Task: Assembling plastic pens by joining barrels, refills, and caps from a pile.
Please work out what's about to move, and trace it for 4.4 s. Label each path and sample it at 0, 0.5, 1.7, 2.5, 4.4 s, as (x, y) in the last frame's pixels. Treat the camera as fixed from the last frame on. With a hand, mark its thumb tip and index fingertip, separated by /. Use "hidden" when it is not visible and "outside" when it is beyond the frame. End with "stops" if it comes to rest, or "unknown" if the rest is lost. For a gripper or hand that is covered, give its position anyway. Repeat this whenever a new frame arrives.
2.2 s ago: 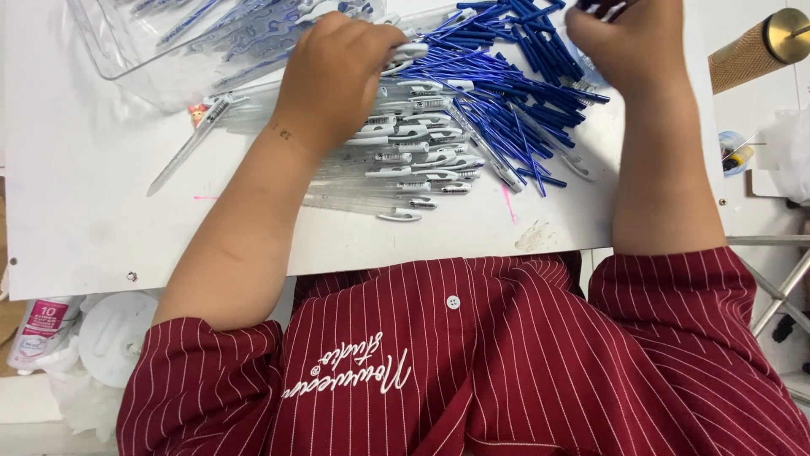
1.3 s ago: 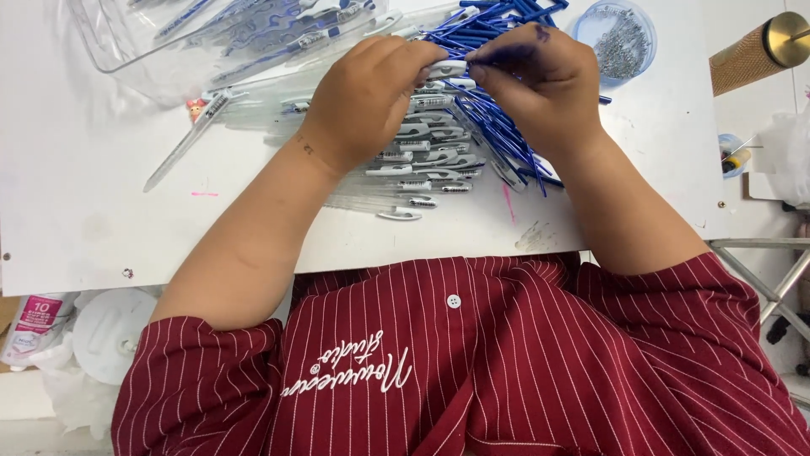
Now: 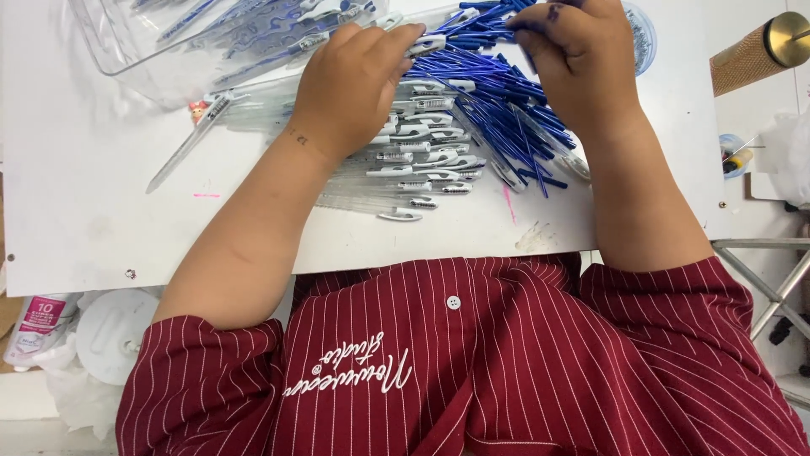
clear pen barrel with white clip: (399, 52) (413, 65) (405, 50) (421, 67) hidden
thin blue ink refill: (487, 28) (458, 59) hidden hidden hidden
blue plastic pen tube: hidden hidden (521, 22) (485, 59) hidden
left hand: (399, 62)/(417, 31) (410, 79)/(433, 50) (404, 62)/(423, 28) (419, 84)/(443, 53) (383, 74)/(372, 71)
right hand: (519, 25)/(514, 22) (471, 67)/(481, 23) (519, 36)/(517, 32) (486, 57)/(482, 55) outside

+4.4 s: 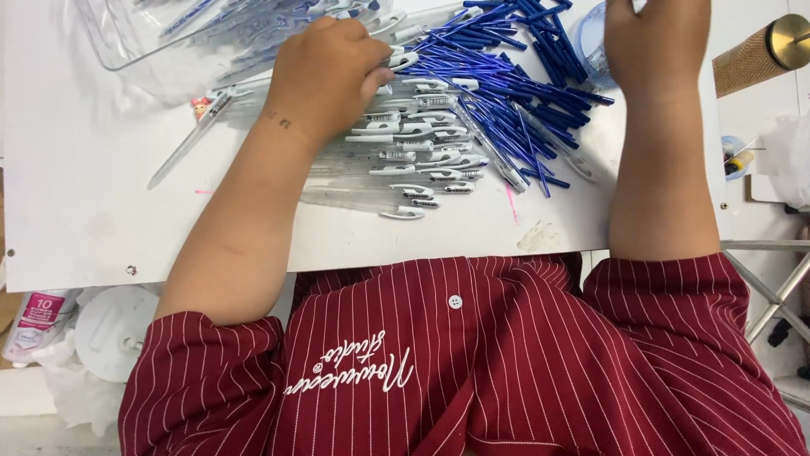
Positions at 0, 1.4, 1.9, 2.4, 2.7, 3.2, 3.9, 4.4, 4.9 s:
clear pen barrel with white clip: hidden (375, 75) (403, 62) (414, 76) (422, 85) (444, 98) (408, 62) (407, 61) (397, 39)
thin blue ink refill: hidden hidden hidden hidden hidden (459, 69) (479, 49) (439, 46) (438, 15)
left hand: (386, 73)/(376, 70) (386, 79)/(382, 68) (407, 67)/(406, 59) (418, 81)/(422, 71) (421, 87)/(429, 81) (433, 96)/(450, 93) (411, 68)/(413, 60) (419, 73)/(429, 52) (408, 47)/(406, 25)

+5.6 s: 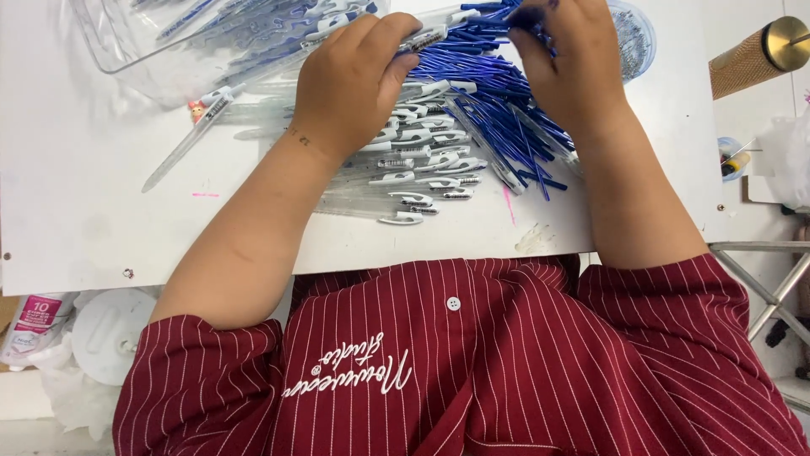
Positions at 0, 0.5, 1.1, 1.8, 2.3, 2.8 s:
clear pen barrel with white clip: (405, 46) (416, 60) (422, 72) (424, 73) (421, 74) (419, 64)
blue plastic pen tube: (525, 18) (491, 51) (489, 43) (513, 56) (497, 65) (497, 46)
left hand: (412, 56)/(413, 34) (421, 74)/(428, 48) (428, 84)/(435, 60) (432, 83)/(437, 62) (429, 82)/(431, 61) (426, 74)/(425, 50)
right hand: (518, 26)/(519, 18) (482, 56)/(477, 46) (495, 54)/(477, 41) (489, 67)/(496, 51) (482, 71)/(478, 59) (504, 46)/(514, 34)

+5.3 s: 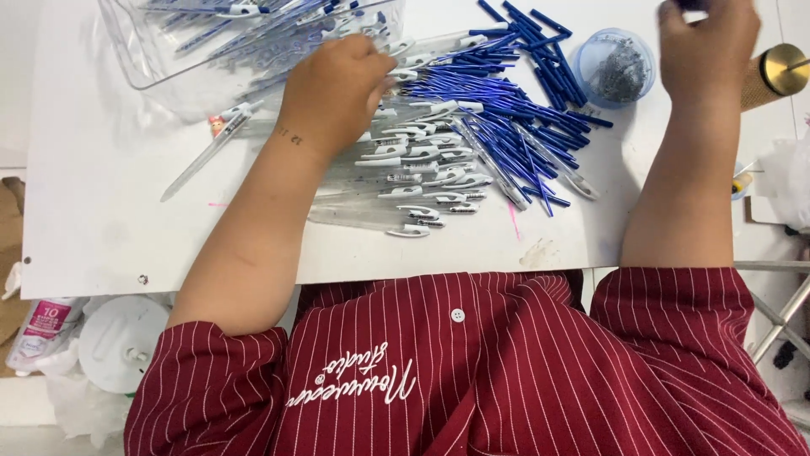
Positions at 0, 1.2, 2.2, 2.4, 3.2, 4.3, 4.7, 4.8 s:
clear pen barrel with white clip: hidden (374, 88) (437, 103) (430, 88) (412, 68) (412, 79) stops
thin blue ink refill: hidden hidden hidden hidden (505, 79) (558, 36) (506, 52) (502, 51)
left hand: (381, 80)/(382, 79) (374, 86)/(380, 85) (437, 100)/(443, 100) (430, 88)/(435, 85) (417, 74)/(423, 65) (429, 88)/(431, 67) stops
right hand: (664, 6)/(666, 7) (607, 49)/(610, 37) (481, 109)/(485, 99) (489, 93)/(493, 63) (508, 88)/(509, 77) (589, 25)/(591, 24) (527, 61)/(517, 43) (522, 63)/(514, 43)

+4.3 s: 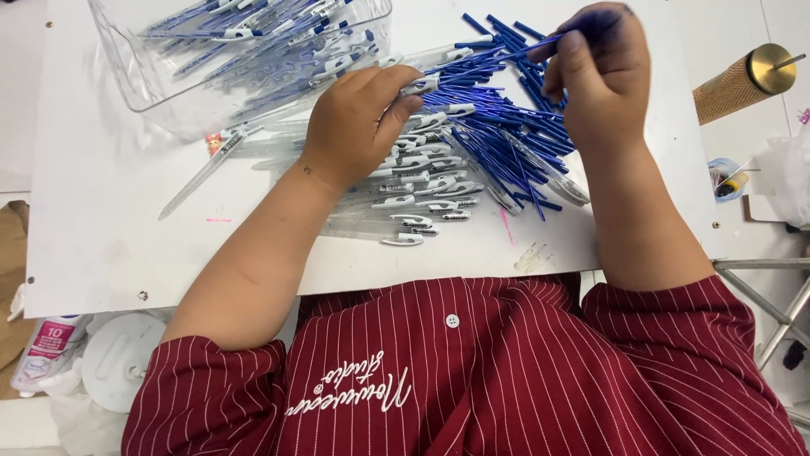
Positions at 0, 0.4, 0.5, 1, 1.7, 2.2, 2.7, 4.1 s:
clear pen barrel with white clip: (400, 91) (398, 90) (397, 89) (402, 95) (400, 94) (399, 92) (400, 92) (416, 110)
thin blue ink refill: (538, 46) (491, 62) (487, 61) hidden hidden hidden hidden hidden
blue plastic pen tube: hidden hidden hidden hidden hidden hidden (498, 84) (472, 103)
left hand: (417, 99)/(417, 79) (417, 99)/(418, 75) (416, 98)/(419, 73) (417, 104)/(418, 84) (415, 105)/(417, 85) (415, 104)/(415, 84) (415, 103)/(416, 81) (424, 119)/(432, 102)
right hand: (567, 34)/(569, 33) (512, 70)/(502, 53) (507, 72)/(499, 54) (479, 83)/(474, 72) (473, 97)/(473, 79) (485, 102)/(492, 86) (490, 91)/(489, 80) (482, 104)/(472, 96)

